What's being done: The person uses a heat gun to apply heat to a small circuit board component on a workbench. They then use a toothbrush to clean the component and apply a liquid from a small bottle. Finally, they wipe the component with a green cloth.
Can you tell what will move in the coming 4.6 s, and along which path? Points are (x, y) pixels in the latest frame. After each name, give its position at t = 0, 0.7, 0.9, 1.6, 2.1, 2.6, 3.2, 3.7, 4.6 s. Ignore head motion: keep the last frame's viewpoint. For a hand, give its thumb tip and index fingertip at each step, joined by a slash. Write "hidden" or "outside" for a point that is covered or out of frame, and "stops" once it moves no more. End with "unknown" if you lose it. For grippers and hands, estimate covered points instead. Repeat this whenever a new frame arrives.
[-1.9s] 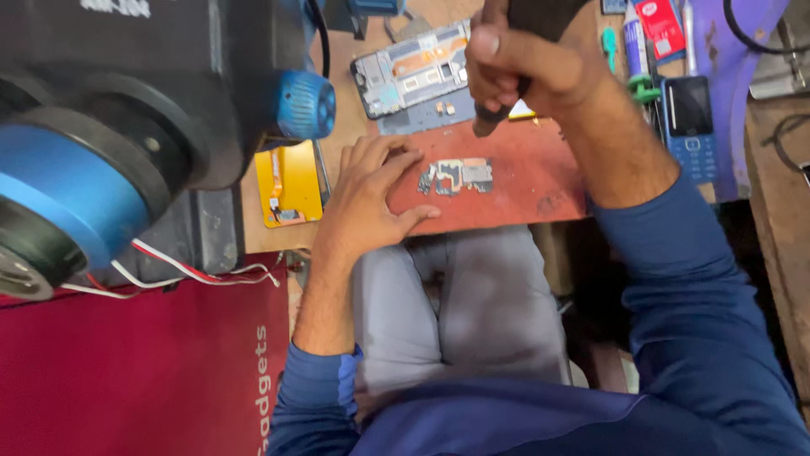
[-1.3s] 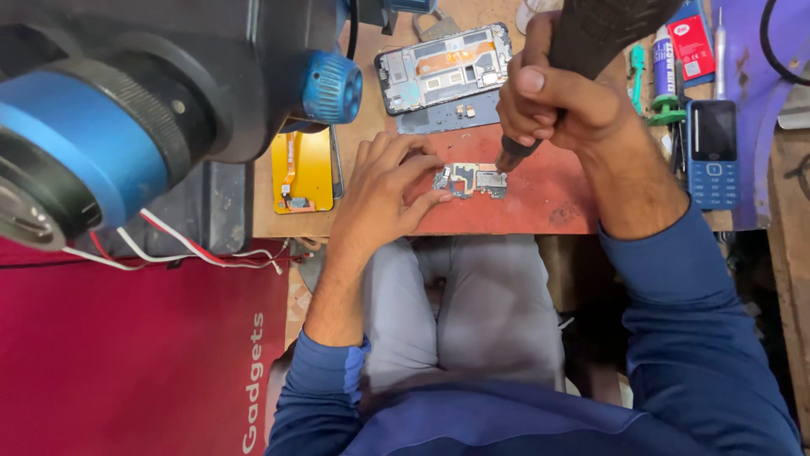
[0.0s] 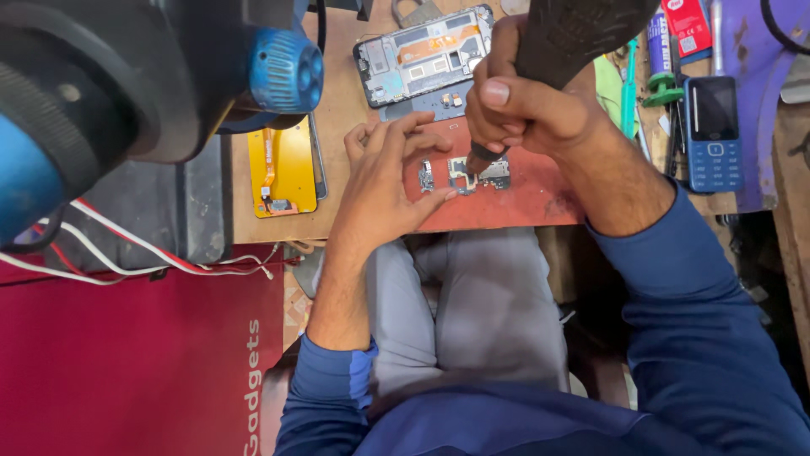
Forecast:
black heat gun: (551, 61) (555, 54) (560, 44) (576, 46) (566, 57) (562, 59) (574, 44) (569, 49) (578, 43)
left hand: (453, 196)/(426, 116) (446, 190)/(426, 119) (446, 189)/(430, 121) (431, 185)/(428, 121) (446, 195)/(430, 120) (452, 202)/(431, 123) (438, 186)/(430, 123) (422, 185)/(423, 128) (416, 183)/(421, 131)
right hand: (490, 92)/(520, 98) (500, 94)/(535, 97) (510, 69)/(534, 78) (530, 72)/(537, 70) (517, 86)/(540, 89) (518, 88)/(541, 89) (531, 74)/(548, 72) (517, 74)/(532, 77) (531, 55)/(549, 58)

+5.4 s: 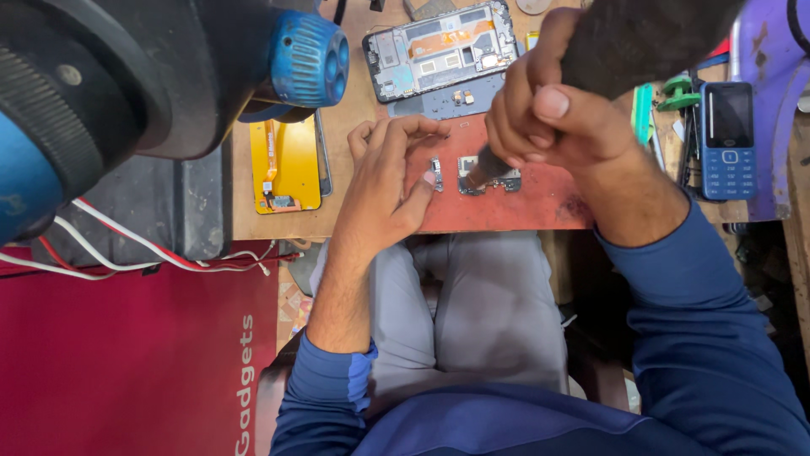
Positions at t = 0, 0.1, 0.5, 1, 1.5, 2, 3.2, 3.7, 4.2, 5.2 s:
black heat gun: (595, 61) (588, 61) (599, 54) (600, 52) (609, 38) (601, 61) (594, 56) (588, 59) (605, 64) (606, 52)
left hand: (423, 183)/(432, 130) (424, 185)/(432, 131) (473, 210)/(459, 149) (467, 201)/(452, 161) (464, 197)/(453, 157) (439, 179)/(445, 134) (436, 182)/(444, 137) (432, 183)/(441, 135) (434, 175)/(437, 126) (433, 177)/(440, 128)
right hand: (550, 98)/(551, 88) (540, 94)/(552, 91) (543, 81)/(567, 82) (545, 74)/(563, 72) (574, 74)/(576, 66) (535, 92)/(546, 86) (532, 86)/(550, 76) (527, 88)/(548, 80) (561, 91)/(563, 83) (545, 74)/(563, 67)

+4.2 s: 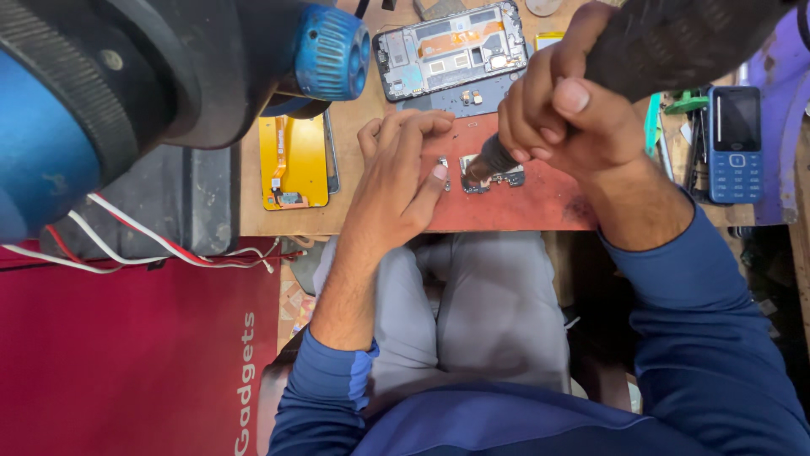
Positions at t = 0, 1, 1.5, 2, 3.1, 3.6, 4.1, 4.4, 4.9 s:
left hand: (439, 176)/(443, 127) (438, 178)/(446, 129) (471, 197)/(457, 154) (476, 203)/(463, 147) (480, 213)/(475, 161) (481, 211)/(475, 175) (480, 214)/(471, 173) (480, 214)/(474, 172) (473, 204)/(475, 135)
right hand: (570, 92)/(571, 85) (553, 75)/(571, 69) (554, 105)/(571, 91) (568, 107)/(581, 100) (575, 91)/(590, 82) (555, 87)/(577, 76) (569, 103)/(583, 82) (570, 95)/(582, 81) (551, 99)/(575, 86)

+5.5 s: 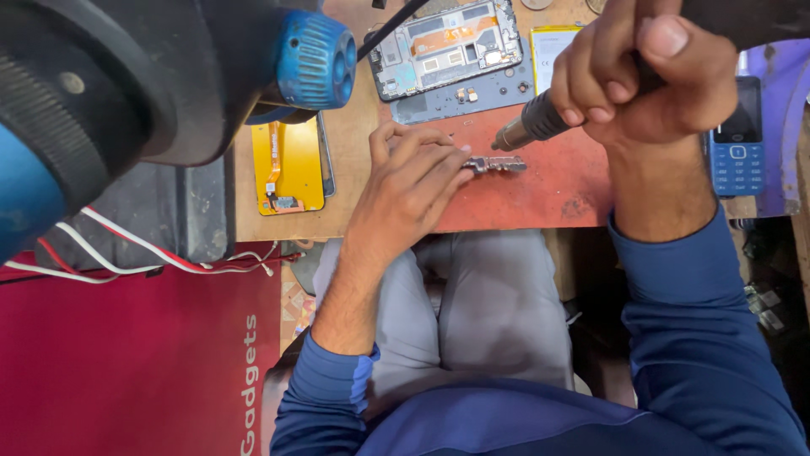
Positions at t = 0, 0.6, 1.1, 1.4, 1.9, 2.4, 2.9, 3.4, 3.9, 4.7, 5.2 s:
black heat gun: (652, 57) (662, 48) (630, 58) (624, 60) (614, 67) (614, 66) (610, 68) (612, 64) (607, 67) (603, 64) (602, 58)
left hand: (468, 177)/(465, 151) (452, 160)/(458, 141) (478, 197)/(462, 156) (475, 191)/(469, 149) (424, 161)/(434, 141) (460, 180)/(452, 146) (476, 198)/(466, 150) (428, 173)/(436, 140) stops
right hand: (659, 37)/(643, 56) (631, 69)/(626, 74) (566, 84)/(583, 73) (563, 87)/(582, 78) (549, 102)/(570, 82) (551, 101)/(570, 82) (548, 103)/(569, 84) (558, 95)/(573, 77) (550, 91)/(563, 93) (537, 86)/(558, 72) (544, 89)/(563, 76)

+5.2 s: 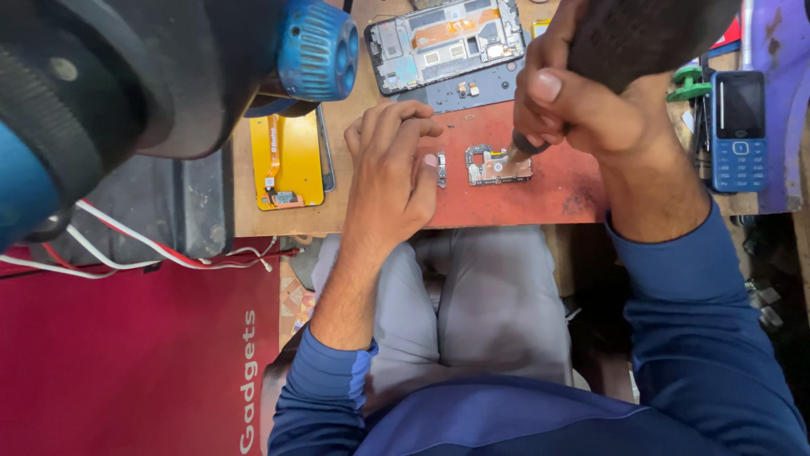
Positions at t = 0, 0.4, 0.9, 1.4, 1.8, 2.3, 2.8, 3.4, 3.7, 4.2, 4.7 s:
black heat gun: (605, 53) (613, 47) (605, 43) (608, 51) (612, 61) (620, 63) (623, 68) (612, 61) (608, 62) (606, 59) (638, 47)
left hand: (426, 167)/(434, 134) (425, 167)/(434, 135) (425, 168)/(434, 136) (426, 167)/(435, 136) (426, 168)/(435, 138) (425, 167)/(434, 137) (427, 167)/(435, 138) (427, 165)/(435, 136) (429, 165)/(435, 138) (426, 166)/(434, 137) (457, 183)/(446, 136)
right hand: (546, 84)/(565, 71) (559, 81)/(574, 73) (551, 74)/(570, 71) (548, 89)/(570, 78) (554, 102)/(572, 90) (577, 103)/(575, 87) (560, 104)/(574, 88) (551, 93)/(565, 86) (543, 92)/(565, 76) (542, 88)/(566, 71) (583, 67)/(595, 53)

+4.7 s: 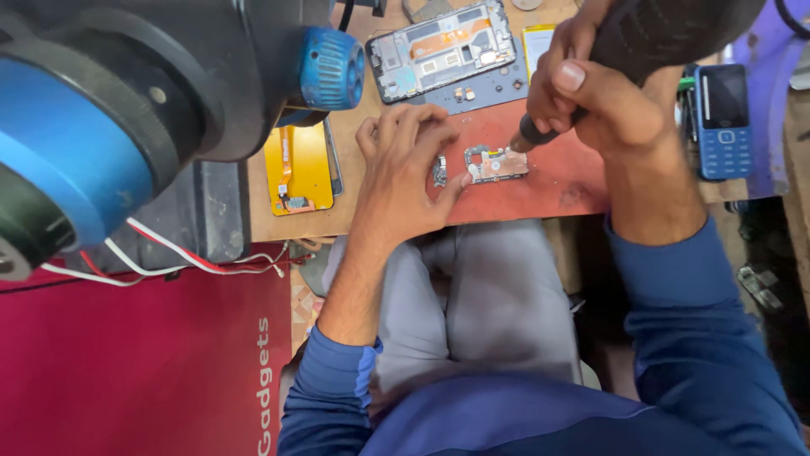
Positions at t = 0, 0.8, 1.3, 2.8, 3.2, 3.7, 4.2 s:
black heat gun: (620, 51) (649, 85) (620, 84) (648, 102) (650, 112) (641, 109) (633, 99)
left hand: (462, 182)/(450, 139) (422, 153)/(430, 133) stops
right hand: (573, 71)/(583, 57) (575, 74)/(604, 60) (551, 69)/(572, 67) (585, 86)/(606, 86) (580, 88)/(598, 89) (567, 93)/(601, 75) (559, 84)/(576, 86)

